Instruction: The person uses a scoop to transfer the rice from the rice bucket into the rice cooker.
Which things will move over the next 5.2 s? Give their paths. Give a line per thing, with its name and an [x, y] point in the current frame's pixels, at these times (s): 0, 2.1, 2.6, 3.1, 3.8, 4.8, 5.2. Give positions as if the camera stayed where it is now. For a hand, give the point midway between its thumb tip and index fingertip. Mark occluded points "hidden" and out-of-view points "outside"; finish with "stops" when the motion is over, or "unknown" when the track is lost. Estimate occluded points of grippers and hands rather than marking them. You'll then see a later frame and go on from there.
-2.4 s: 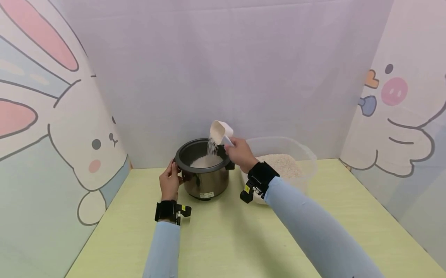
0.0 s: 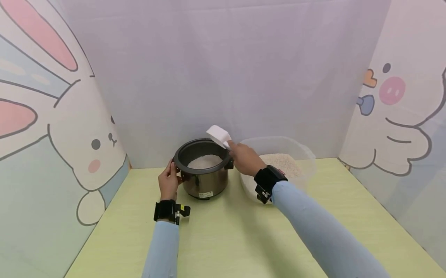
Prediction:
white plastic rice scoop: [220, 137] [283, 167] [276, 168] [269, 170] [262, 171] [253, 168] [252, 166]
right hand: [232, 147] [295, 171] unknown

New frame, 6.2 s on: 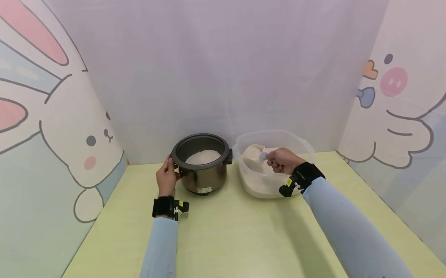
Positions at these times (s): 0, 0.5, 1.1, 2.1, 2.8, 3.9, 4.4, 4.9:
white plastic rice scoop: [256, 153] [262, 143] [248, 129] [226, 131] [223, 131] [219, 132] [216, 135] [212, 138]
right hand: [268, 155] [273, 146] [259, 135] [235, 139] [230, 141] [226, 142] [223, 144] [219, 149]

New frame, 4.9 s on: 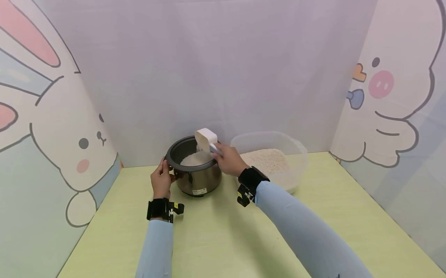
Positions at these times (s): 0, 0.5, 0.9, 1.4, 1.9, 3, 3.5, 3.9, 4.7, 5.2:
white plastic rice scoop: [207, 140] [205, 142] [203, 143] [223, 129] [247, 130] [261, 157] [255, 163] [253, 165] [249, 165] [247, 164]
right hand: [214, 151] [213, 155] [214, 155] [230, 140] [253, 141] [269, 166] [265, 167] [265, 168] [260, 170] [256, 167]

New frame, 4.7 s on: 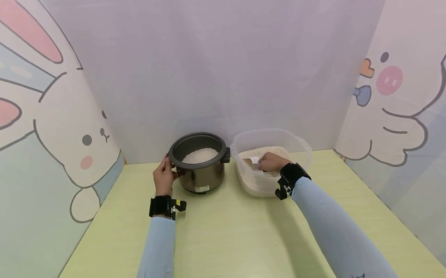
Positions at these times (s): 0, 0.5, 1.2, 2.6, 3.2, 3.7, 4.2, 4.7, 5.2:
white plastic rice scoop: [252, 163] [250, 162] [249, 160] [255, 132] [232, 126] [224, 128] [222, 130] [212, 135] [206, 136]
right hand: [263, 168] [259, 165] [261, 161] [267, 137] [241, 134] [231, 138] [228, 142] [219, 144] [214, 146]

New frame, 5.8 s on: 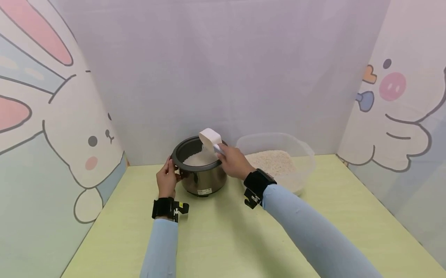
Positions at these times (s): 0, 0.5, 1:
right hand: [220, 150] [222, 155] [231, 150]

